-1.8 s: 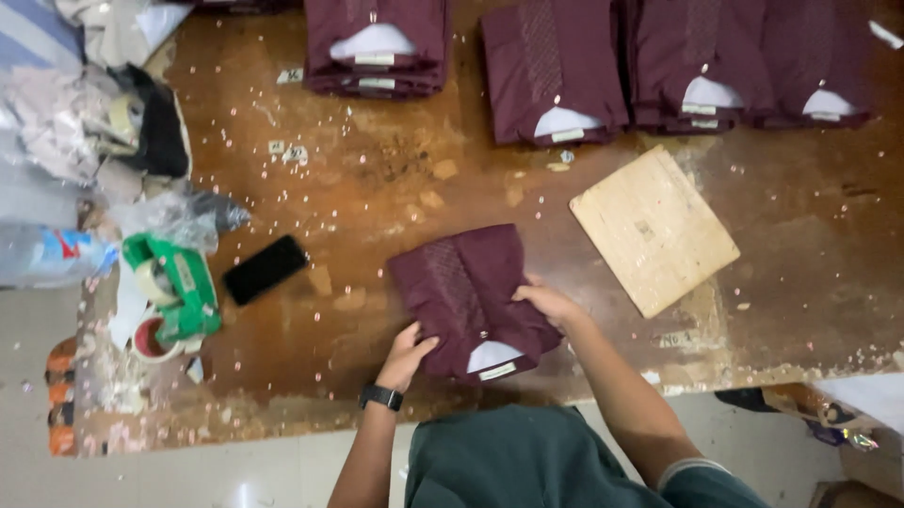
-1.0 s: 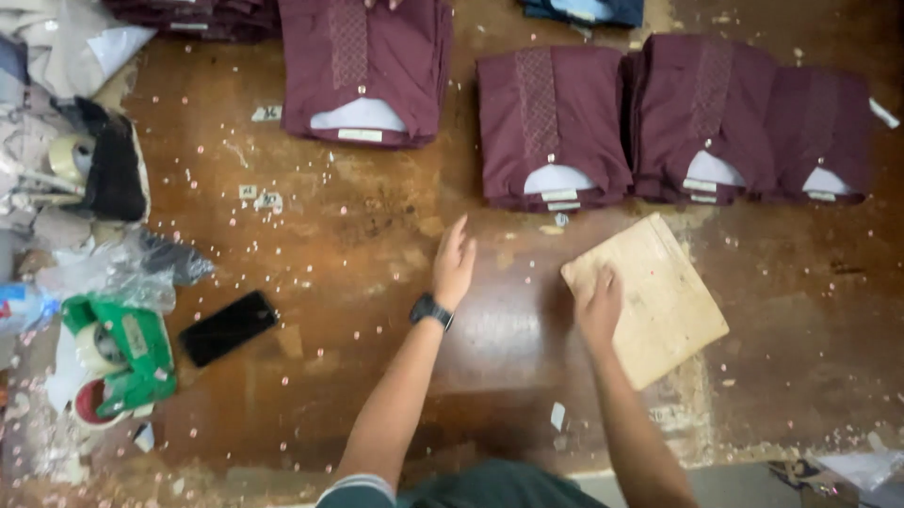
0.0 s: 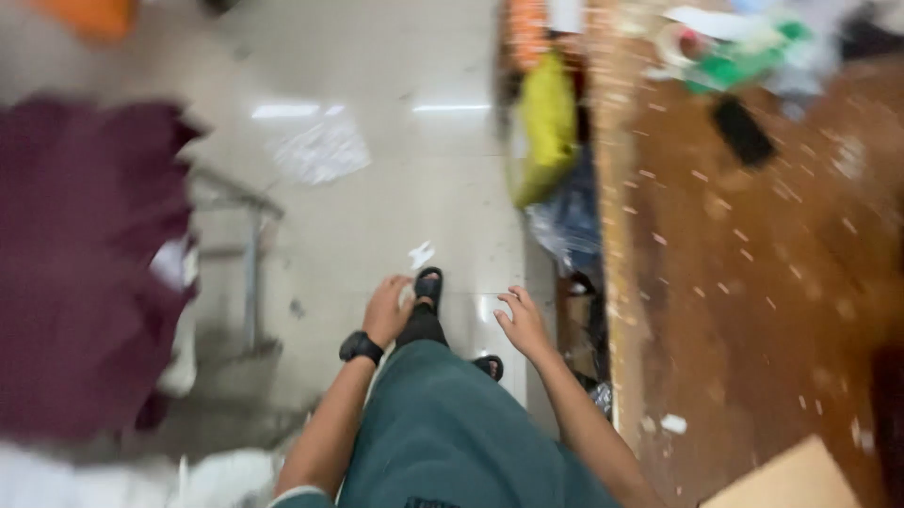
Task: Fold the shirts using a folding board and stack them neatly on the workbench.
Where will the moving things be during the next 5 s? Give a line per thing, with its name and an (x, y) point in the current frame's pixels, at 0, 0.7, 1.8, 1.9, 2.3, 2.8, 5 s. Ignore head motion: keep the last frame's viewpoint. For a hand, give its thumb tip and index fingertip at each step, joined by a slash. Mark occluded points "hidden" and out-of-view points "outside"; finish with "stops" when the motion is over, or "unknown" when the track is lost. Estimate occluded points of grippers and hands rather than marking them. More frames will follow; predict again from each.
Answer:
maroon shirt: (85, 261) (85, 261) (491, 261) (528, 296) (578, 465) (795, 469) (850, 334)
wooden folding board: (791, 483) (791, 483) (791, 483) (791, 483) (791, 483) hidden outside
left hand: (412, 298)/(412, 281) (141, 347)/(133, 319) (385, 247)/(392, 251) (481, 296)/(485, 301) (641, 380)/(633, 386) (659, 285)/(648, 287) (690, 227)/(702, 216)
right hand: (500, 313)/(502, 299) (226, 216)/(237, 211) (548, 401)/(565, 383) (551, 450)/(560, 443) outside outside outside

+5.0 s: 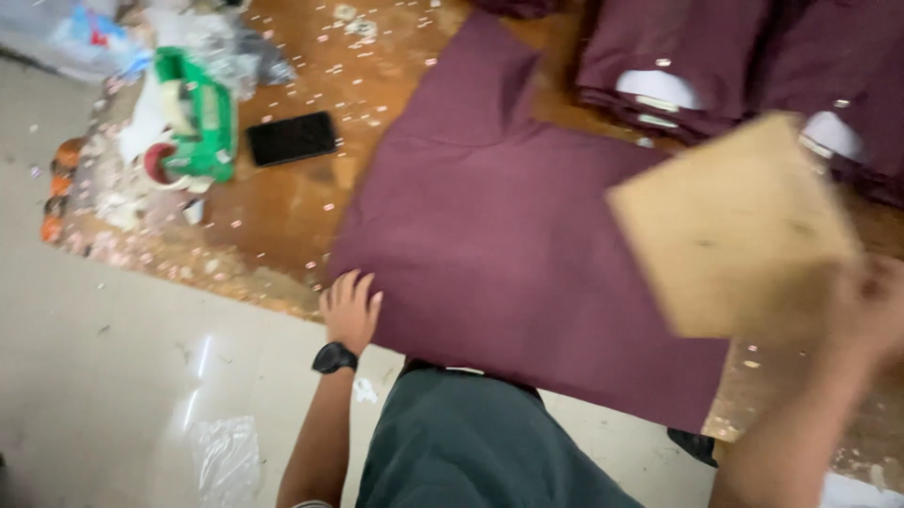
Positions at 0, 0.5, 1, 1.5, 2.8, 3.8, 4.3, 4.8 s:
maroon shirt: (523, 254) (523, 254) (523, 254) (542, 295) (581, 238) (583, 228) (544, 276) (553, 285)
wooden folding board: (734, 233) (396, 253) (344, 225) stops
left hand: (376, 293)/(369, 274) (309, 283)/(304, 262) (274, 308)/(276, 302) (368, 369)/(362, 349) (467, 244)/(467, 230) (396, 219)/(385, 219) (484, 236)/(480, 209) (562, 306)/(560, 285)
right hand: (795, 245)/(804, 242) (440, 212)/(439, 197) (631, 421)/(646, 430) (600, 412)/(585, 389) (677, 312)/(702, 311) (742, 261)/(754, 252) (613, 297)/(632, 280) (739, 319)/(759, 321)

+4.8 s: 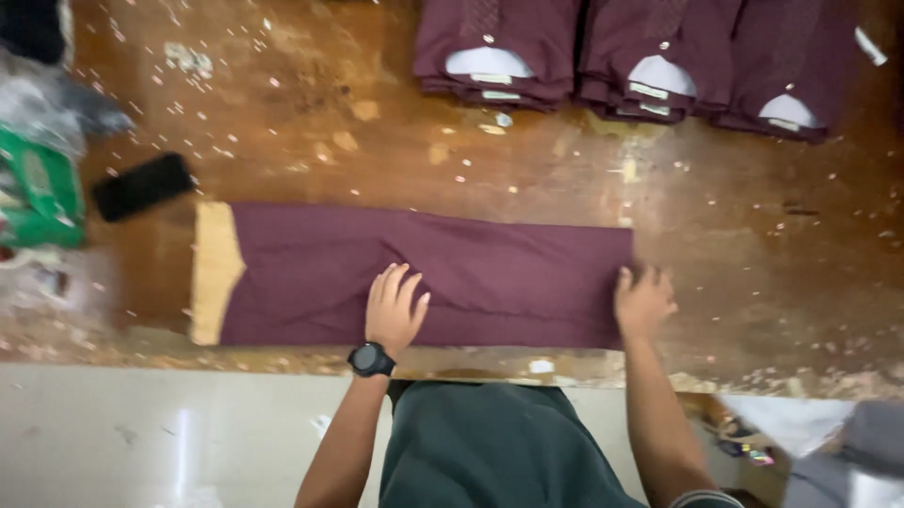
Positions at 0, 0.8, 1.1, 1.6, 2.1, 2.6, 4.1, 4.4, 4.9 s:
maroon shirt: (438, 279) (381, 278) (372, 278) (313, 287) (280, 287) (278, 290) (353, 276) (604, 130) (683, 3)
wooden folding board: (216, 272) (216, 272) (216, 272) (216, 272) (220, 267) (371, 314) (477, 196) stops
left hand: (436, 299)/(430, 277) (502, 343)/(492, 328) (447, 344)/(428, 344) (327, 332)/(346, 329) (221, 345)/(227, 351) (307, 385)/(302, 372) (341, 326)/(333, 309) (553, 159)/(555, 138) (603, 89)/(597, 62)
right hand: (624, 270)/(645, 268) (510, 248)/(497, 234) (527, 299)/(500, 293) (296, 291)/(306, 277) (238, 232)/(249, 204) (353, 239)/(338, 242) (399, 257)/(386, 246) (651, 134)/(651, 124) (735, 63)/(766, 46)

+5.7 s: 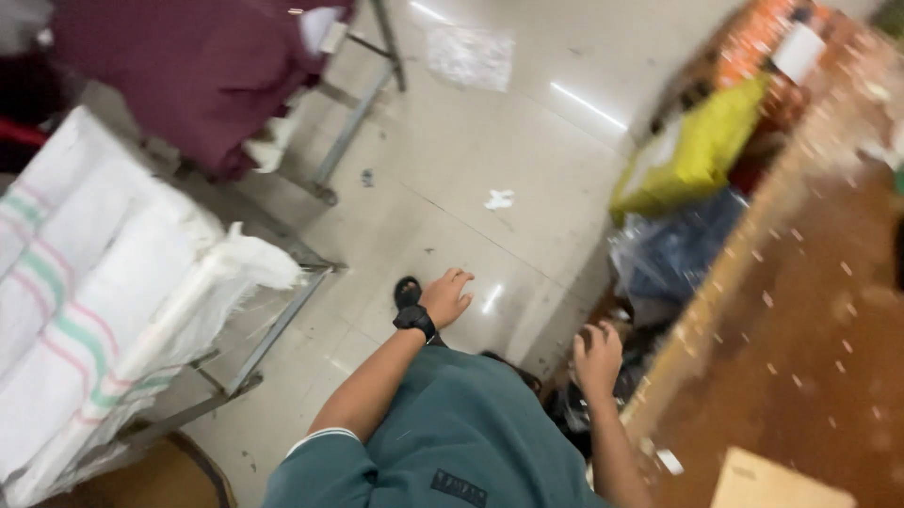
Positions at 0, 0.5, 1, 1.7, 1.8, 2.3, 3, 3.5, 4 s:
maroon shirt: hidden hidden hidden hidden hidden hidden (295, 68) (345, 91) (421, 155)
left hand: (471, 295)/(472, 277) (365, 254)/(369, 243) (406, 261)/(406, 257) (400, 236)/(400, 227) (376, 215)/(371, 202) (229, 79)/(229, 39) (255, 102)/(242, 49) (272, 106)/(265, 58) (315, 104)/(299, 56)
right hand: (577, 334)/(586, 324) (415, 268)/(418, 253) (481, 257)/(486, 247) (479, 231)/(482, 223) (464, 219)/(467, 213) (289, 113)/(296, 124) (281, 73)/(284, 74) (373, 120)/(386, 123) (538, 247)/(541, 242)

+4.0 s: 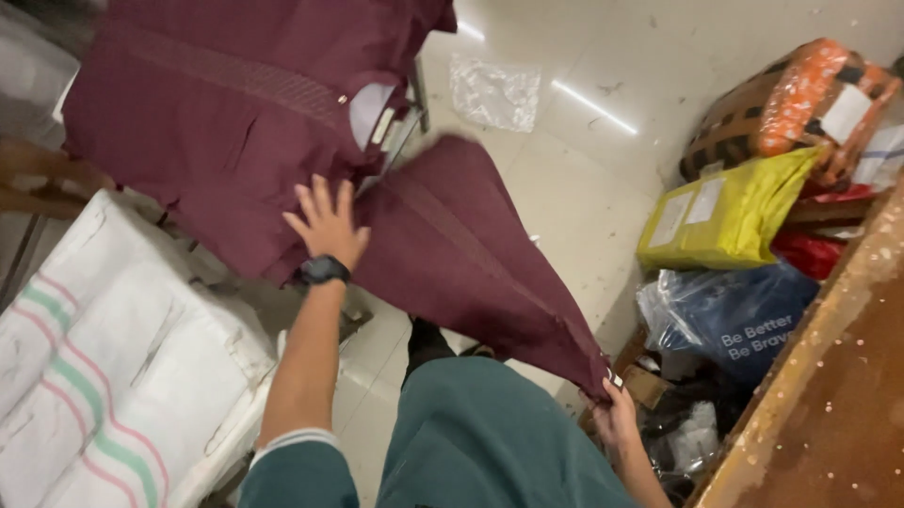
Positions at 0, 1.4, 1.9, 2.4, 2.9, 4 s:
maroon shirt: (473, 261) (749, 401) outside outside outside outside
left hand: (374, 235)/(358, 188) (800, 306)/(828, 321) outside (865, 443)/(840, 435) outside outside
right hand: (603, 376)/(603, 363) outside outside outside outside outside

